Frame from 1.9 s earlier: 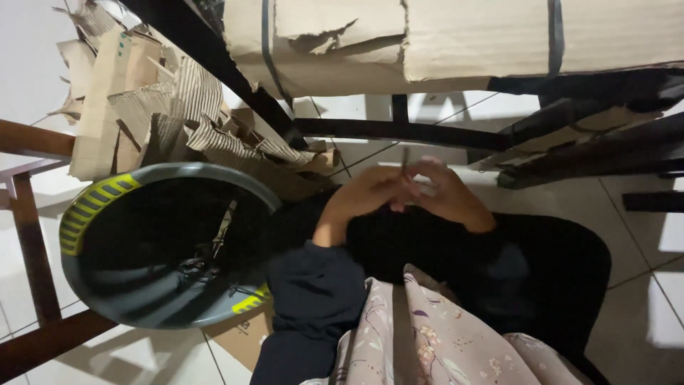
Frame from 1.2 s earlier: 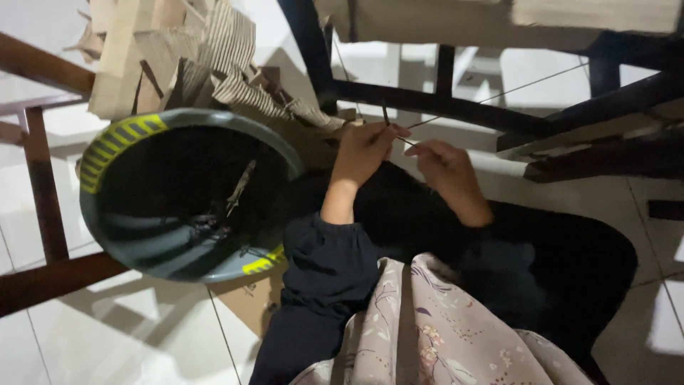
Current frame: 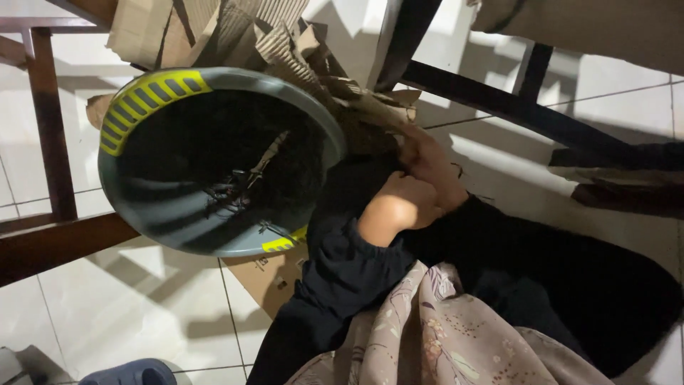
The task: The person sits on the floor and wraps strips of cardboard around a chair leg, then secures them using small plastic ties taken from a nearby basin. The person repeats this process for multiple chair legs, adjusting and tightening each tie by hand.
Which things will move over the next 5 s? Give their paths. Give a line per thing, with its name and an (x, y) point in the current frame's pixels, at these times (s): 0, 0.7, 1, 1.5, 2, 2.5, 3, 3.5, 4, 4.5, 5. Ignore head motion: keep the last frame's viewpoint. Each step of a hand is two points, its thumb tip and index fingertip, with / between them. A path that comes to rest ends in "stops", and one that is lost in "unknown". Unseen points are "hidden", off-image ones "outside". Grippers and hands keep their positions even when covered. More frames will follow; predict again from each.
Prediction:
brown cardboard strip: (374, 108) (521, 183) (555, 197) (510, 187) (516, 170) (507, 170) (487, 118) (474, 122) (494, 148) (528, 117) (525, 115)
black plastic tie: (453, 167) (499, 207) (522, 227) (511, 222) (510, 214) (512, 207) (519, 186) (460, 218) (465, 232) (558, 157) (510, 117)
left hand: (440, 206)/(424, 215) (451, 301)/(464, 298) (490, 208)/(495, 197) (495, 154)/(481, 149) (523, 188)/(499, 153) (524, 214)/(514, 134) (462, 107)/(457, 105) (459, 119)/(454, 115) (450, 122)/(446, 111) (420, 96)/(413, 91) (422, 97)/(412, 94)
right hand: (404, 129)/(419, 150) (533, 189)/(536, 210) (540, 212)/(539, 226) (505, 220)/(507, 215) (535, 186)/(574, 147) (531, 176)/(540, 170) (546, 196)/(518, 193) (498, 175)/(497, 186) (521, 186)/(515, 205) (542, 154)/(523, 170) (495, 117)/(504, 108)

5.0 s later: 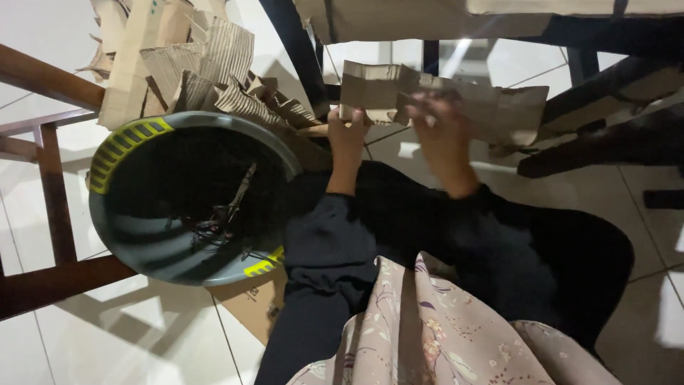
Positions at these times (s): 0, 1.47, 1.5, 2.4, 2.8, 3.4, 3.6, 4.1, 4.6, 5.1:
black plastic tie: (419, 104) (435, 88) (434, 88) (408, 85) (402, 108) (396, 120) (398, 119) (402, 116) (405, 119) (409, 115)
left hand: (359, 110)/(351, 110) (370, 110)/(364, 110) (371, 108)/(365, 110) (380, 111)/(387, 97) (383, 109)/(386, 103) (376, 150)/(385, 139) (406, 138)/(394, 127) (404, 159)/(409, 161) (395, 153)/(402, 159) (416, 142)/(419, 146)
right hand: (408, 107)/(412, 98) (433, 92)/(440, 79) (433, 93)/(442, 78) (413, 94)/(422, 94) (407, 120)/(404, 85) (396, 124)/(403, 92) (398, 123)/(404, 94) (408, 117)/(402, 89) (416, 117)/(411, 108) (416, 126)/(408, 114)

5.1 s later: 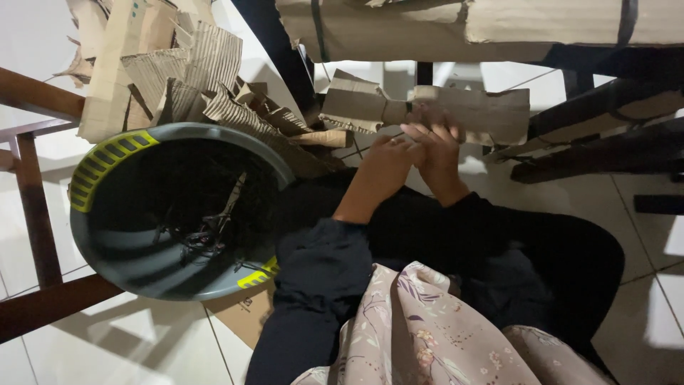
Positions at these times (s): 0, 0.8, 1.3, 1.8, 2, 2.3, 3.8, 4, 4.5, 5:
black plastic tie: (404, 126) (414, 127) (418, 135) (413, 130) (415, 122) (413, 118) (409, 110) (409, 110) (407, 120) (414, 127)
left hand: (411, 154)/(414, 159) (415, 123)/(416, 123) (417, 121)/(416, 116) (415, 127)/(419, 124) (414, 123)/(415, 123) (404, 124)/(407, 119) (404, 124)/(406, 78) (410, 127)/(409, 78) (404, 123)/(403, 83) (409, 122)/(407, 116)
right hand: (411, 137)/(402, 125) (423, 135)/(412, 136) (431, 132)/(420, 129) (431, 118)/(425, 117) (424, 122)/(425, 116) (414, 131)/(427, 120) (412, 120)/(410, 114) (412, 123)/(414, 118) (414, 118)/(410, 115) (417, 121)/(409, 112)

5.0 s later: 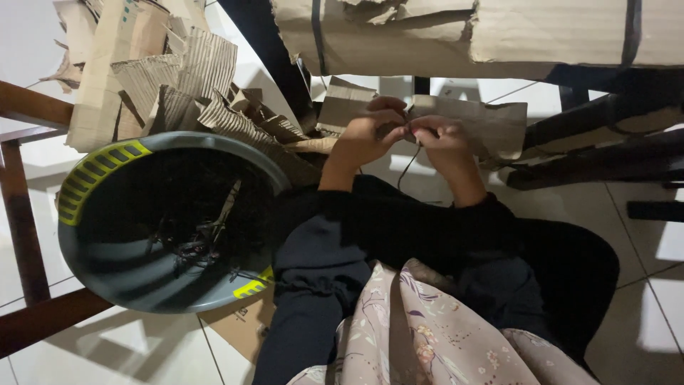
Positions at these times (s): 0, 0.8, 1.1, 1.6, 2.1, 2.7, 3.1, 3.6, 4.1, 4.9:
black plastic tie: (413, 137) (404, 129) (404, 128) (404, 130) (405, 124) (407, 123) (411, 122) (415, 120) (412, 121) (406, 127)
left hand: (407, 132)/(405, 125) (402, 99)/(391, 105) (396, 98)/(390, 101) (394, 97)/(390, 103) (399, 97)/(396, 101) (397, 129)/(401, 118) (400, 125)/(406, 118) (406, 130)/(409, 124) (408, 127)/(407, 119) (393, 128)/(399, 108)
right hand: (415, 130)/(407, 121) (413, 161)/(411, 162) (417, 158)/(408, 161) (411, 153)/(407, 151) (417, 132)/(422, 154) (412, 134)/(418, 156) (421, 140)/(424, 157) (434, 105)/(425, 93) (421, 124)/(419, 122) (408, 131)/(408, 128)

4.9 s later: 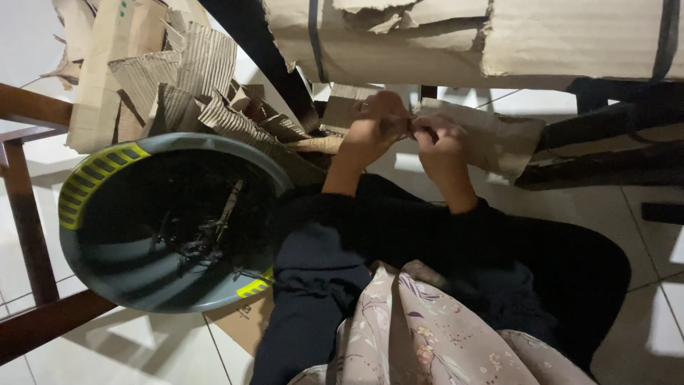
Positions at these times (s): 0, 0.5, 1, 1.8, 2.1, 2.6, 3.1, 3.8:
black plastic tie: hidden hidden hidden hidden hidden hidden (252, 205) (242, 214)
left hand: (399, 126)/(404, 105) (399, 130)/(397, 124) (388, 122)/(379, 118) (381, 210)/(367, 220) (374, 212)/(367, 215) (299, 274)/(297, 273) (299, 265)/(299, 263) (230, 281)/(224, 265)
right hand: (414, 130)/(414, 127) (418, 122)/(414, 120) (420, 146)/(419, 143) (363, 171)/(359, 167) (349, 166)/(344, 161) (254, 223)/(245, 213) (259, 199)/(260, 198) (266, 213)/(264, 214)

